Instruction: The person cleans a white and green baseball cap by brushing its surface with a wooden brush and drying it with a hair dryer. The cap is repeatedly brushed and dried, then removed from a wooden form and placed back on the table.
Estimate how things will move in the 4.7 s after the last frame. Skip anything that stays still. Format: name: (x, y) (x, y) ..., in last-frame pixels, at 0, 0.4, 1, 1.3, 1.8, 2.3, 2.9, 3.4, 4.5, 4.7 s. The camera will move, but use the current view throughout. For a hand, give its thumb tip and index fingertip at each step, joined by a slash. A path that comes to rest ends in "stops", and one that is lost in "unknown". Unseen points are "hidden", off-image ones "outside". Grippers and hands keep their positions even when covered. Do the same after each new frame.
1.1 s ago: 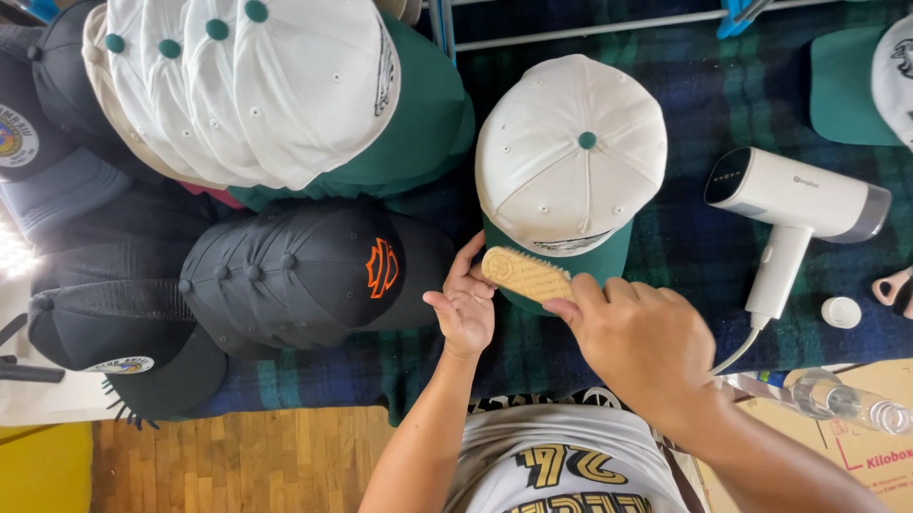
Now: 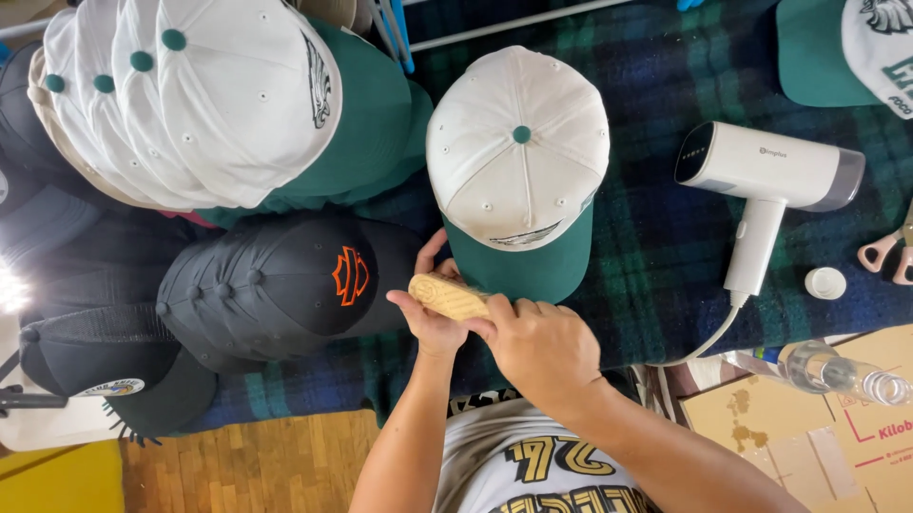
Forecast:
white and green baseball cap: (516, 174) (516, 174) (516, 174) (516, 174) (516, 174) (516, 174) (516, 174) (520, 175) (534, 147) (535, 180)
wooden brush: (454, 299) (616, 249) (659, 212) (633, 169) (595, 50) (571, 49) (619, 184) (619, 175) hidden hidden
left hand: (388, 296)/(447, 236) (398, 292)/(449, 235) (486, 276)/(457, 233) (487, 274)/(461, 232) (484, 278)/(463, 232) (487, 279)/(466, 234) (445, 246)/(442, 209) (461, 246)/(444, 196) (413, 192)/(405, 115) (391, 212)/(395, 152)
right hand: (479, 319)/(509, 315) (628, 283)/(637, 290) (677, 245)/(652, 261) (657, 198)/(617, 222) (630, 49)/(648, 119) (597, 35)/(608, 104) (631, 210)/(628, 184) (591, 218)/(597, 194) (675, 144)/(640, 56) (685, 207)/(645, 125)

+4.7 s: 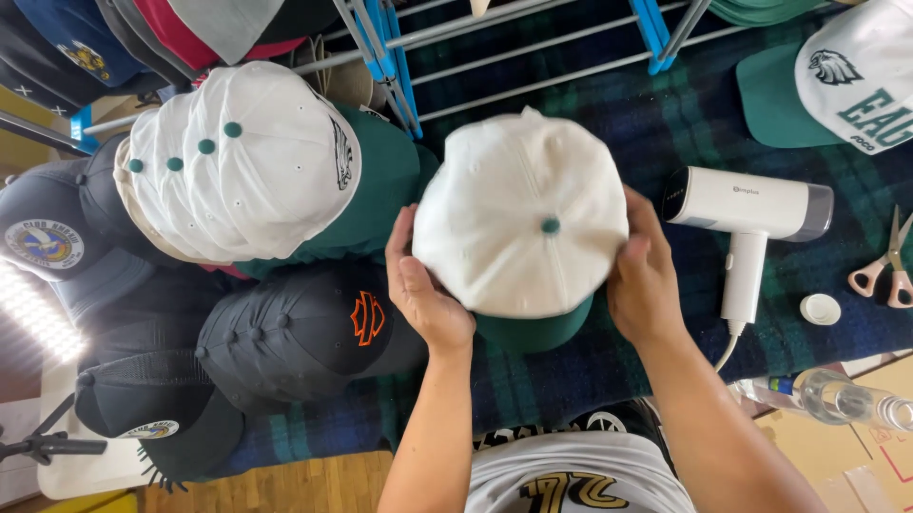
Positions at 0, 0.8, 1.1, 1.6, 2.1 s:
white and green baseball cap: (521, 228) (568, 281) (571, 265) (596, 267) (600, 271)
left hand: (402, 260)/(405, 211) (582, 360)/(536, 286) (539, 321)/(515, 301) (547, 360)/(558, 282) (501, 250)/(502, 227)
right hand: (651, 245)/(617, 178) (628, 334)/(638, 238) (628, 334)/(627, 273) (645, 314)/(660, 285) (704, 327)/(666, 264)

